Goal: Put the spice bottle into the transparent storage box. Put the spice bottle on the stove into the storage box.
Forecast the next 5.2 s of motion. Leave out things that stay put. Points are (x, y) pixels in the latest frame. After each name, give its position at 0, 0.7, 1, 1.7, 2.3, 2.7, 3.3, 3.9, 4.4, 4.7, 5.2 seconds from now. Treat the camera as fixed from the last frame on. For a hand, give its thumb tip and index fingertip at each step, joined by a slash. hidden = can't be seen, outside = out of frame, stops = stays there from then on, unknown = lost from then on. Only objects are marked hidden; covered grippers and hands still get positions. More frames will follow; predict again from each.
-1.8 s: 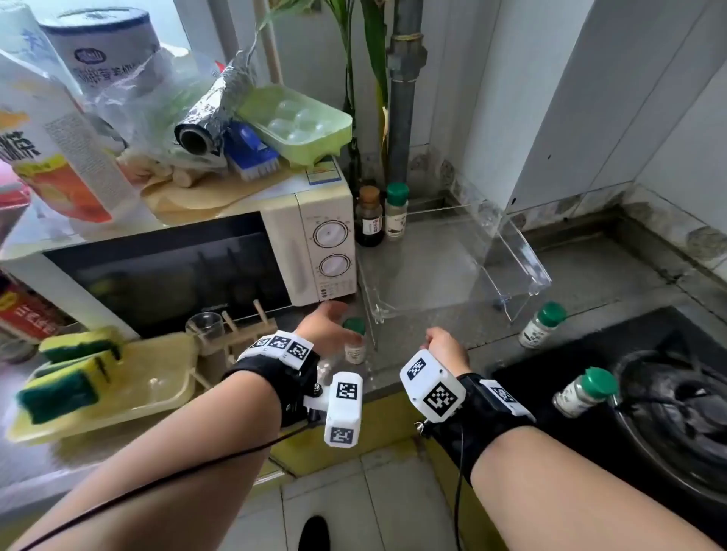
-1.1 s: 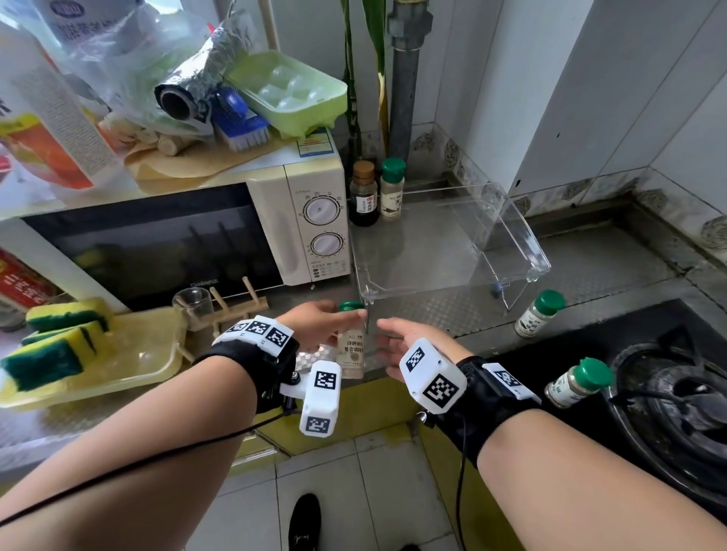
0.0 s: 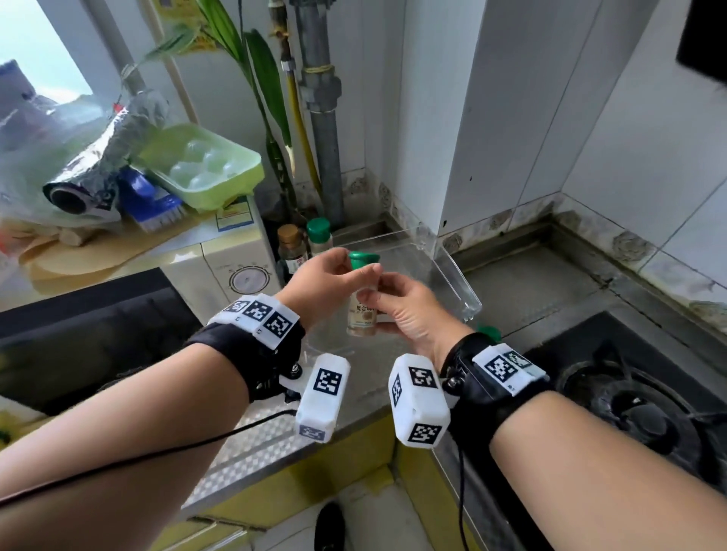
green-capped spice bottle: (362, 295) (344, 236) stops
green-capped spice bottle: (487, 336) (487, 336) (487, 336) (487, 336) (481, 342) (487, 339) (512, 328) (507, 338) (480, 319) (449, 296) (360, 240)
green-capped spice bottle: (522, 418) (522, 418) (522, 418) (522, 418) (522, 418) (522, 418) (522, 418) (525, 416) (500, 352) (470, 323) (406, 259)
left hand: (382, 265)/(369, 274) (327, 225)/(329, 210) (327, 226)/(330, 213) (429, 250)/(431, 233) (458, 303)/(455, 296) (462, 311)/(469, 308) (505, 356)/(500, 325) (494, 361)/(493, 331) (484, 373)/(474, 330) (459, 348)/(451, 308) (388, 274)/(374, 256)
right hand: (357, 294)/(364, 284) (337, 243)/(344, 229) (337, 250)/(343, 232) (467, 235)/(465, 225) (472, 350)/(483, 325) (491, 332)/(496, 332) (520, 323)/(518, 321) (520, 419)/(520, 396) (522, 345)/(514, 329) (484, 312)/(476, 297) (390, 272)/(392, 257)

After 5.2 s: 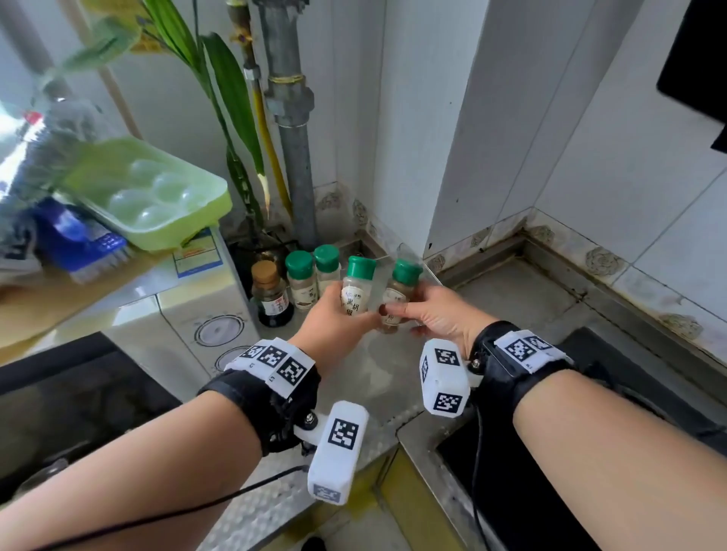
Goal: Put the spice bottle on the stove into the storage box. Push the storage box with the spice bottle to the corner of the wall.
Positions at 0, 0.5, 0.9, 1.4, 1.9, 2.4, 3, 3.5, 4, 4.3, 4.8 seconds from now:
green-capped spice bottle: (357, 285) (318, 243) (313, 236) (340, 226) (397, 235) (380, 255) (374, 257) stops
green-capped spice bottle: (399, 294) (359, 261) (350, 263) stops
transparent storage box: (358, 318) (358, 318) (358, 318) (358, 318) (358, 318) (358, 318) (358, 318) (358, 318) (361, 316) (359, 314) (352, 301)
left hand: (383, 316)/(365, 294) (333, 275)/(328, 249) (332, 269)/(324, 242) (357, 258)/(342, 223) (376, 271)/(365, 219) (347, 270)/(352, 242) (351, 273)/(351, 239) (342, 269)/(329, 230) (327, 347)/(267, 331) (329, 375)/(264, 382) (324, 361)/(270, 374)
right hand: (383, 310)/(384, 293) (351, 278)/(355, 256) (344, 284)/(343, 261) (366, 254)/(361, 261) (387, 246)/(392, 241) (372, 266)/(380, 254) (371, 270)/(384, 255) (424, 281)/(431, 268) (442, 324)/(466, 316) (445, 337)/(464, 339) (434, 315)/(444, 325)

